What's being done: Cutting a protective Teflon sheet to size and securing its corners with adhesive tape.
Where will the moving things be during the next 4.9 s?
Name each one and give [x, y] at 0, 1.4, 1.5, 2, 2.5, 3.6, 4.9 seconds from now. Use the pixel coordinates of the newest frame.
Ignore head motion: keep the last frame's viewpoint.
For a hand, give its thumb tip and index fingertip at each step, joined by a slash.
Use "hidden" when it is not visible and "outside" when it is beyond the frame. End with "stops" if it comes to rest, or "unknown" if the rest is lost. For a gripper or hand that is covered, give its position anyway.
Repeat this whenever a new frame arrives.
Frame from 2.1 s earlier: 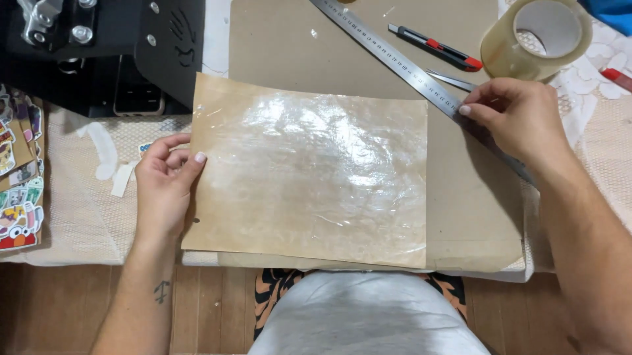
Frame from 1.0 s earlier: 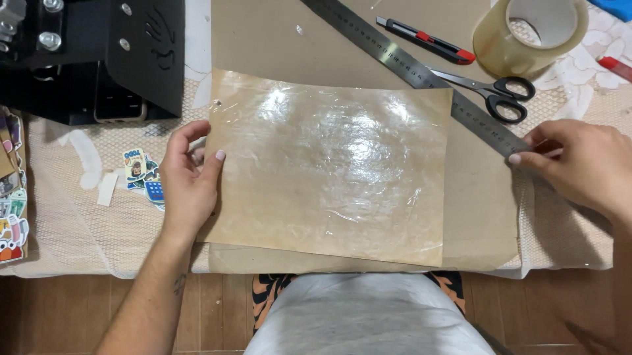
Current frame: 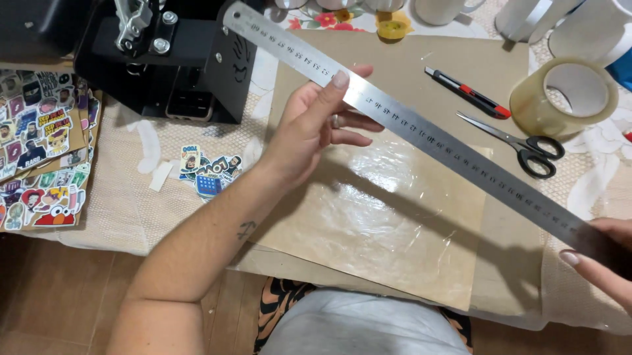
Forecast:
long steel ruler: [439, 145] [537, 249] [537, 251] [529, 241] [520, 223] [500, 169] [500, 154]
left hand: [343, 83]/[369, 83] [404, 237]/[411, 193] [403, 236]/[410, 193] [402, 235]/[408, 192] [402, 234]/[409, 192] [399, 202]/[391, 163] [393, 183]/[376, 154]
right hand: [562, 255]/[566, 247] [466, 232]/[454, 190] [469, 234]/[457, 192] [458, 223]/[446, 183] [442, 203]/[432, 169] [424, 119]/[416, 85] [406, 150]/[390, 129]

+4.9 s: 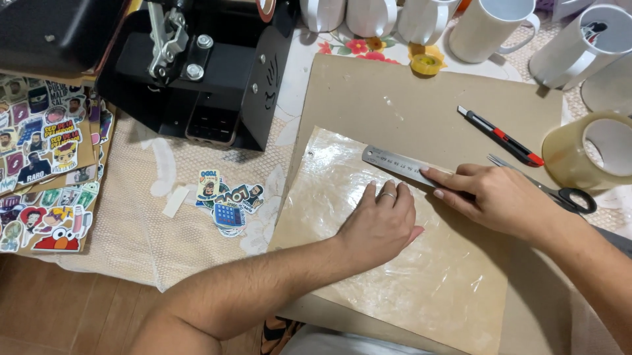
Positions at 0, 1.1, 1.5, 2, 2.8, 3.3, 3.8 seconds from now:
glossy tan Teflon sheet: [393, 237] [393, 237] [393, 234] [398, 230] [402, 234] [402, 234] [375, 238]
long steel ruler: [538, 209] [506, 189] [511, 197] [562, 209] [582, 192] stops
left hand: [423, 229]/[406, 196] [413, 217]/[382, 174] [410, 206]/[363, 148] [412, 201]/[384, 148] [409, 203]/[392, 152] [407, 197]/[389, 148] [409, 183]/[408, 152]
right hand: [440, 196]/[423, 170] [400, 151]/[389, 126] [415, 145]/[414, 107] [434, 118]/[436, 99] [420, 218]/[427, 171] [491, 244]/[530, 195] [482, 196]/[529, 151]

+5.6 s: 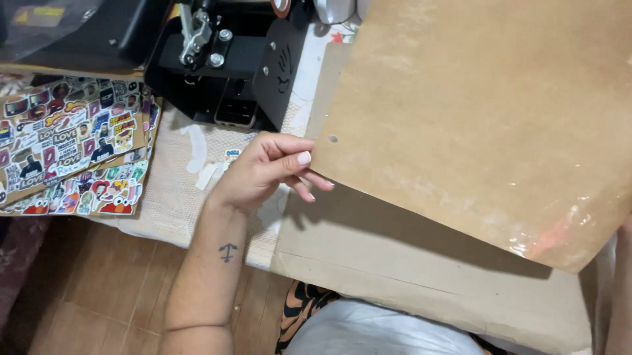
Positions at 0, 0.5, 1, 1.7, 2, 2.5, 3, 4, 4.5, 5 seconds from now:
glossy tan Teflon sheet: [489, 104] [498, 111] [486, 122] [426, 175] stops
left hand: [306, 162]/[322, 155] [301, 182]/[325, 166] [310, 183]/[317, 174] [309, 189]/[309, 180] [461, 181]/[470, 166] [502, 165]/[504, 166] [406, 173]/[418, 161] [389, 141]/[393, 130] [403, 160]/[405, 154] [406, 163]/[400, 161]

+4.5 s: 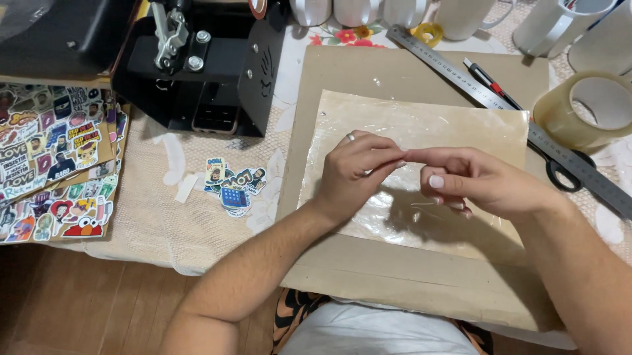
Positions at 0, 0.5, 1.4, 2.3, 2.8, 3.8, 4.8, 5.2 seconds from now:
small yellow tape roll: [427, 35] [427, 35] [427, 35] [424, 35] [438, 15] [413, 189] [402, 194] [402, 194]
left hand: [403, 160]/[405, 154] [404, 163]/[398, 161] [393, 156]/[398, 159] [385, 137]/[384, 135] [380, 139]/[376, 136] [417, 175]/[424, 163] [419, 165]/[424, 162] [412, 162]/[411, 166]
right hand: [430, 181]/[397, 157] [435, 193]/[399, 163] [435, 166]/[418, 160] [439, 42]/[424, 26] [439, 27]/outside [484, 160]/[446, 150] [502, 184]/[410, 160] [495, 192]/[409, 161]

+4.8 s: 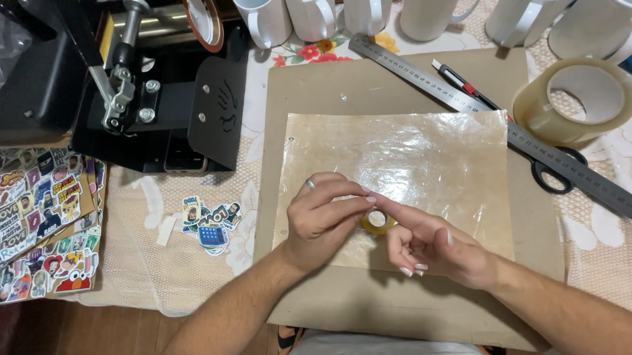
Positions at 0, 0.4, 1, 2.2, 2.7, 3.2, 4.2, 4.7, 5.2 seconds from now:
long steel ruler: [512, 131] [512, 131] [512, 131] [512, 131] [512, 131] [536, 156] [601, 64] outside outside
red and black utility knife: [467, 87] [467, 87] [467, 87] [467, 87] [467, 87] [467, 87] [467, 87] [467, 87] [443, 60]
left hand: [372, 205]/[374, 203] [367, 200]/[367, 204] [375, 216]/[375, 216] [357, 201]/[343, 201] [334, 170]/[330, 187] [375, 252]/[370, 174] [356, 189]/[331, 203] [352, 190]/[349, 190] [349, 187]/[345, 184]
right hand: [449, 230]/[367, 196] [441, 240]/[365, 198] [389, 224]/[392, 218] [415, 180]/[408, 183] [377, 106]/[367, 91] [534, 168]/[537, 154] unknown

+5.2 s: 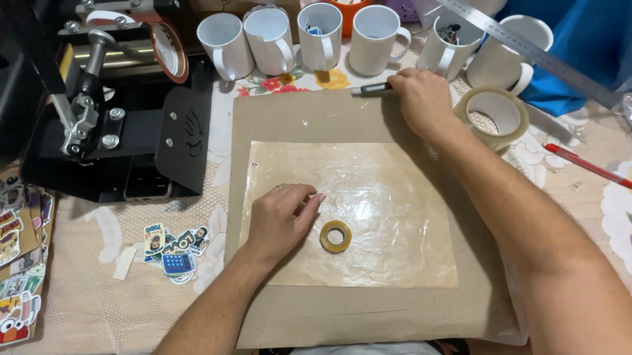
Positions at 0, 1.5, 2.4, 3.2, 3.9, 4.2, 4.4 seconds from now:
small yellow tape roll: [335, 237] [367, 210] [353, 200] [360, 201] [358, 216] [355, 209] [354, 208]
black-handled scissors: hidden [422, 214] [401, 217] [416, 215] [405, 224] stops
left hand: [320, 196]/[316, 194] [366, 221]/[370, 196] [340, 201]/[338, 186] [298, 187]/[314, 153] [354, 218]/[367, 207] [346, 205]/[352, 192] [353, 215]/[357, 194]
right hand: [399, 87]/[391, 85] [371, 221]/[380, 190] [365, 211]/[362, 195] [372, 209]/[378, 202] [369, 221]/[365, 222] stops

